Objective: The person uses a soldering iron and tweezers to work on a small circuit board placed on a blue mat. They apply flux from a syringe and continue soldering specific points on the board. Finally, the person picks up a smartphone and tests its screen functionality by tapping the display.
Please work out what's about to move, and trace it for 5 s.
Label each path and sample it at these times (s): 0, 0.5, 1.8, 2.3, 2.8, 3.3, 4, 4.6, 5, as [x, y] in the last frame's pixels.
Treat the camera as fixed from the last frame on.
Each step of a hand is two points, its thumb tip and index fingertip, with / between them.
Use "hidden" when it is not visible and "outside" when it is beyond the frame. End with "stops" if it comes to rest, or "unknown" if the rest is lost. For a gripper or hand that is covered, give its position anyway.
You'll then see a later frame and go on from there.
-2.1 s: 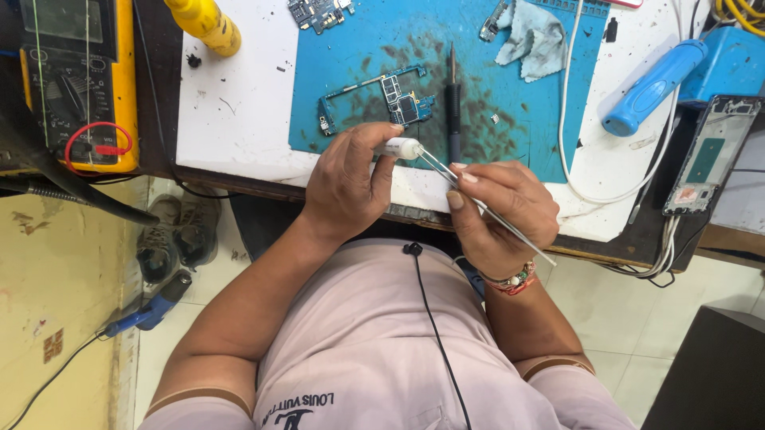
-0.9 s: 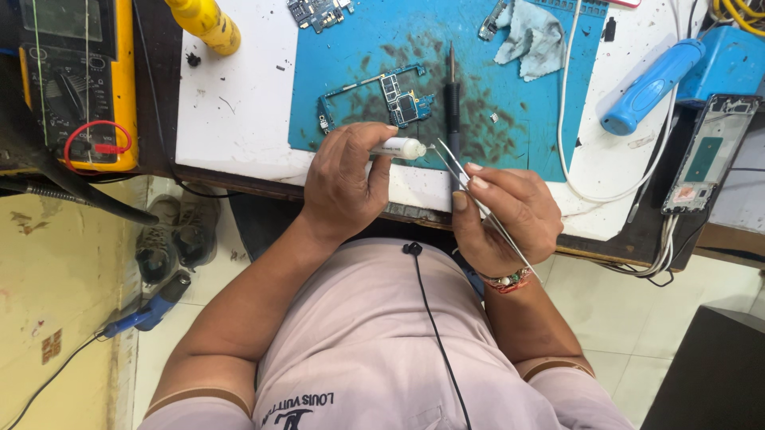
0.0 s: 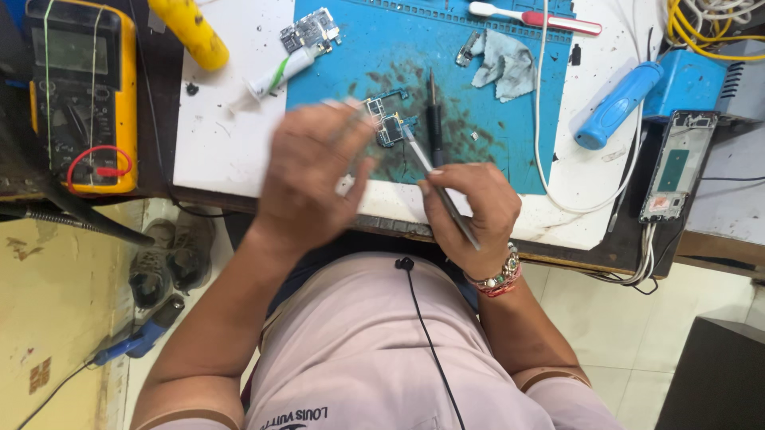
metal tweezers: [440, 188] [386, 158] [343, 145] [338, 152] [315, 152] [318, 147] stops
black soldering iron: [435, 134] [435, 134] [525, 173] [441, 222] hidden [451, 211] [433, 215] stops
left hand: [366, 158]/[368, 120] [376, 151]/[383, 131] [374, 149]/[373, 126] [373, 152]/[371, 136] [347, 150]/[342, 133] [354, 147]/[350, 143] stops
right hand: [430, 182]/[439, 174] [431, 174]/[452, 154] [508, 174]/[524, 137] [440, 206]/[471, 116] [205, 116]/outside [429, 192]/[435, 177] [404, 189]/[413, 184] stops

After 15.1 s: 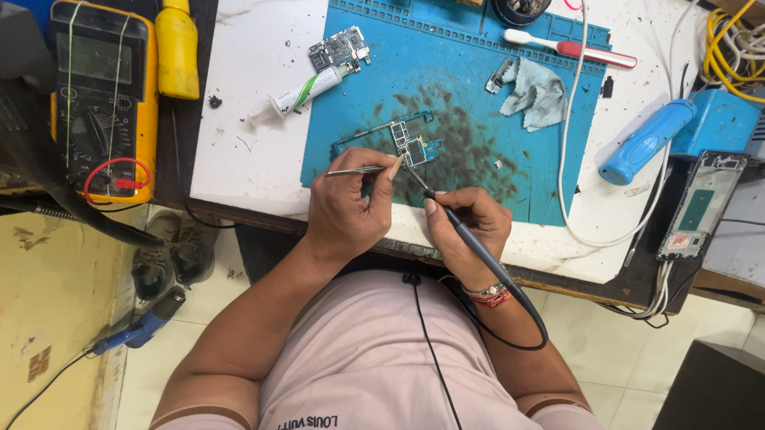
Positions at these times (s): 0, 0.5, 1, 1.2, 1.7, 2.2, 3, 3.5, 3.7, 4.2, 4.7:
metal tweezers: [361, 170] [359, 169] [360, 170] [360, 169] [360, 167] [359, 168] [367, 162] [371, 164] [372, 159] [389, 153] [375, 163]
black soldering iron: [469, 238] [469, 238] [468, 238] [469, 237] [469, 236] [469, 237] [473, 233] [466, 223] [472, 219] [493, 222] [537, 235]
left hand: [393, 168]/[388, 162] [392, 167]/[388, 160] [393, 167]/[388, 160] [392, 167]/[388, 160] [390, 165]/[388, 158] [390, 166]/[387, 159] [392, 160]/[391, 151] [396, 157]/[393, 149] [397, 151]/[394, 143] [411, 143]/[410, 136] [404, 150]/[399, 136]
right hand: [433, 203]/[441, 198] [435, 202]/[443, 197] [433, 202]/[443, 197] [433, 201]/[443, 197] [434, 199]/[442, 197] [434, 202]/[441, 197] [434, 193]/[440, 190] [436, 192]/[440, 192] [440, 185]/[445, 185] [458, 182]/[465, 180] [512, 185]/[526, 180]

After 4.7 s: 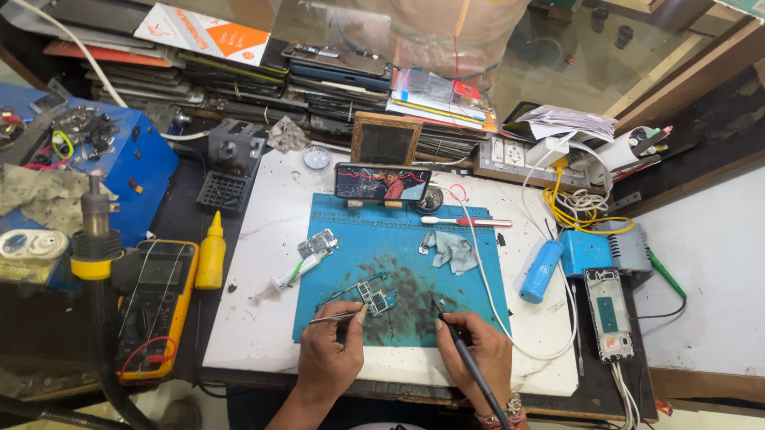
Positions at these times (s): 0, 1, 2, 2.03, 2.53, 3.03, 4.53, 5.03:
metal tweezers: [337, 317] outside [332, 298] [335, 288] [352, 263] stops
black soldering iron: [467, 357] [208, 158] [209, 185] [209, 185] [209, 185] [209, 185] hidden hidden
dark smartphone with blue-grey back: hidden hidden hidden hidden hidden [406, 309] [392, 355] [380, 359]
left hand: [361, 315]/[356, 306] [256, 424]/[260, 407] [337, 318]/[328, 301] [337, 307]/[328, 293] [375, 328]/[363, 309] [364, 332]/[383, 312] [386, 336]/[392, 329] [362, 326]/[399, 333]
right hand: [441, 326]/[450, 320] [215, 165]/[222, 156] [263, 168]/[262, 131] [291, 152]/[296, 123] [507, 129]/[516, 114] [421, 311]/[417, 300] [425, 355]/[417, 352] [425, 371]/[413, 364]

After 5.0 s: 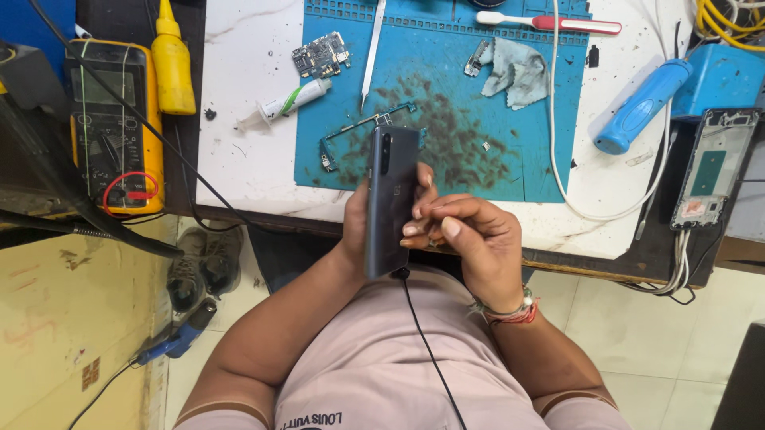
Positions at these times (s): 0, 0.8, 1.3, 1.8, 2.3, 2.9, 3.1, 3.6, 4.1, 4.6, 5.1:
dark smartphone with blue-grey back: [392, 203] [380, 186] [385, 185] [383, 185] [385, 186] [385, 186] [385, 186] [385, 186] [385, 187] [386, 186] [395, 186]
left hand: [373, 160]/[422, 174] [319, 142]/[407, 163] [327, 144]/[419, 166] [325, 139]/[410, 167] [327, 142]/[420, 168] [326, 142]/[420, 168] [326, 141]/[420, 169] [328, 141]/[419, 168] [329, 141]/[417, 168] [330, 139]/[418, 171] [364, 170]/[402, 128]
right hand: [448, 224]/[434, 214] [413, 222]/[403, 197] [415, 220]/[405, 195] [412, 219]/[402, 198] [414, 220]/[404, 197] [414, 221]/[404, 198] [413, 220]/[403, 198] [412, 221]/[403, 200] [412, 222]/[403, 200] [412, 225]/[405, 201] [400, 231]/[412, 199]

